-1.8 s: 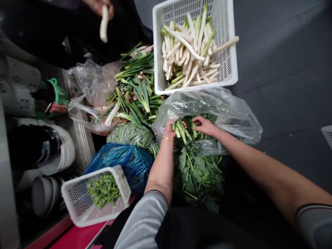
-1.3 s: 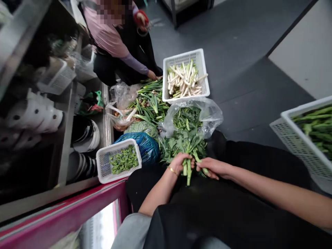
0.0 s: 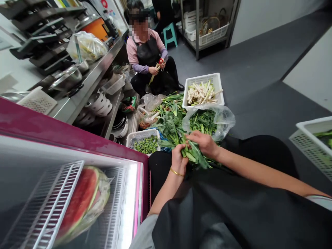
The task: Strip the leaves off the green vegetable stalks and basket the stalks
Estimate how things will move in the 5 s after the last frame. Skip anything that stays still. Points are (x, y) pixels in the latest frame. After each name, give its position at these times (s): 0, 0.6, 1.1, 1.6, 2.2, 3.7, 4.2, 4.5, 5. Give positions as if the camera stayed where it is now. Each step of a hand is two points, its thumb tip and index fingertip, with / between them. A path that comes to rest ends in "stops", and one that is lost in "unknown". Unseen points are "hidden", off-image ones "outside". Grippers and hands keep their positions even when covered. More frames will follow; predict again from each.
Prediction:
bunch of leafy green stalks: (182, 143) (183, 147) (180, 139) (179, 143) (173, 143) (205, 140) (178, 148) (178, 147) (177, 145)
green vegetable stalk: (190, 144) (193, 140) (194, 135) (192, 141) (184, 149) hidden hidden hidden hidden
green vegetable stalk: hidden hidden hidden hidden hidden hidden (202, 138) (188, 143) (186, 142)
left hand: (186, 145)/(185, 146) (188, 147)/(191, 148) (194, 152)/(185, 145) (192, 151)/(189, 146) (185, 150)/(186, 148) (215, 146)/(213, 148) (188, 147)/(186, 146) unknown
right hand: (189, 144)/(188, 143) (197, 138)/(198, 140) (196, 136)/(201, 140) (196, 135)/(201, 137) (195, 162)/(197, 161) unknown

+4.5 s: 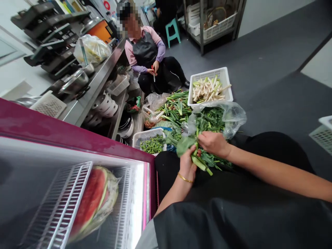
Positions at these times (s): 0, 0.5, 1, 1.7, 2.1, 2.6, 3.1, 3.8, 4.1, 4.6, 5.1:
bunch of leafy green stalks: (185, 146) (184, 144) (187, 150) (185, 150) (190, 146) (191, 148) (198, 141) (197, 145) (194, 144) (205, 137) (191, 139)
green vegetable stalk: (196, 142) (193, 140) (194, 142) (190, 140) (200, 150) (201, 146) (208, 139) (205, 144) (202, 143) (216, 135) (203, 140)
right hand: (198, 144)/(203, 149) (195, 132)/(202, 142) (211, 164)/(210, 162) (212, 170)/(206, 161) (198, 139)/(204, 145) (202, 140)/(206, 148) (209, 133)/(216, 141) (209, 134)/(214, 140) (213, 157)/(214, 154) (223, 129)/(224, 134) (230, 137)/(227, 136)

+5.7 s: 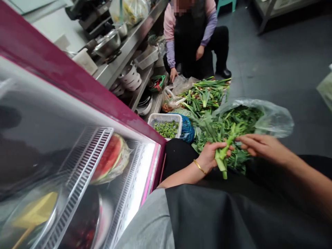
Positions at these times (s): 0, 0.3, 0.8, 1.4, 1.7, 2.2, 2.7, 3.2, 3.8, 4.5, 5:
bunch of leafy green stalks: (214, 144) (247, 143) (232, 150) (214, 135) (212, 143) (202, 130) (210, 140) (211, 141) (208, 137) (213, 140) (215, 138)
green vegetable stalk: (228, 142) outside hidden hidden hidden hidden hidden hidden hidden hidden hidden
green vegetable stalk: hidden hidden (247, 155) (234, 135) (232, 143) (213, 125) (229, 136) (226, 140) (217, 141) (227, 145) (230, 144)
left hand: (229, 146)/(230, 146) (261, 150)/(266, 150) (244, 150)/(246, 152) (233, 152)/(223, 144) (222, 147)/(221, 147) (215, 137)/(209, 134) (227, 150)/(221, 143) (223, 147)/(230, 147) (222, 141)/(221, 136) (226, 146)/(225, 141) (228, 146)/(227, 141)
right hand: (231, 138)/(238, 148) outside/(319, 154) (246, 145)/(251, 151) (231, 138)/(237, 147) (243, 142)/(234, 149) (236, 158)/(253, 171) (238, 153)/(239, 157) (248, 163)/(239, 157) (227, 172)/(235, 172) (238, 138)/(237, 144) (242, 133)/(238, 139)

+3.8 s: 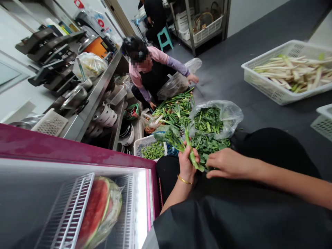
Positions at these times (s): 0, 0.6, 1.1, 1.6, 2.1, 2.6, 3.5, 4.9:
bunch of leafy green stalks: (182, 146) (187, 147) (188, 145) (192, 156) (220, 143) (219, 139) hidden (196, 140)
green vegetable stalk: (189, 147) (197, 147) (199, 145) (195, 159) (240, 153) hidden hidden hidden
left hand: (191, 145)/(191, 141) (197, 149)/(197, 143) (198, 147)/(198, 143) (193, 149)/(195, 152) (234, 150)/(230, 152) (218, 133)/(231, 141) unknown
right hand: (205, 171)/(213, 168) (200, 139)/(205, 143) (201, 134)/(204, 138) (159, 146)/(168, 141) (221, 141)/(226, 147) (326, 108)/(299, 126) (197, 138)/(201, 142) (197, 137)/(205, 140)

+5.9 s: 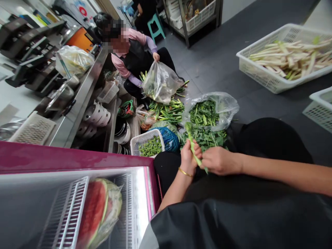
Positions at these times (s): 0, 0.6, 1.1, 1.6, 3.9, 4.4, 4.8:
bunch of leafy green stalks: (193, 147) (197, 144) (199, 152) (199, 152) hidden hidden hidden
bunch of leafy green stalks: hidden hidden hidden hidden (207, 118) (204, 117) (199, 106)
right hand: (203, 160)/(207, 160) (198, 131)/(197, 137) (197, 144)/(201, 148) (195, 137)/(202, 140) (208, 111)/(209, 113) (200, 113)/(202, 116) (200, 114)/(202, 112)

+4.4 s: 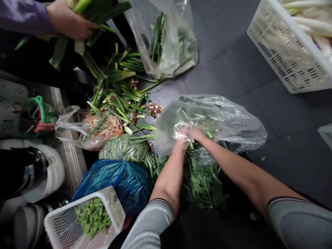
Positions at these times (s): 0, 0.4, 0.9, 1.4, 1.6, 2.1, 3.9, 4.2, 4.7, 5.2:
bunch of leafy green stalks: (191, 138) (186, 133) outside hidden hidden hidden hidden hidden hidden outside
left hand: (189, 124)/(190, 125) (190, 139)/(192, 141) outside unknown
right hand: (184, 129)/(186, 133) (187, 149)/(189, 140) outside unknown

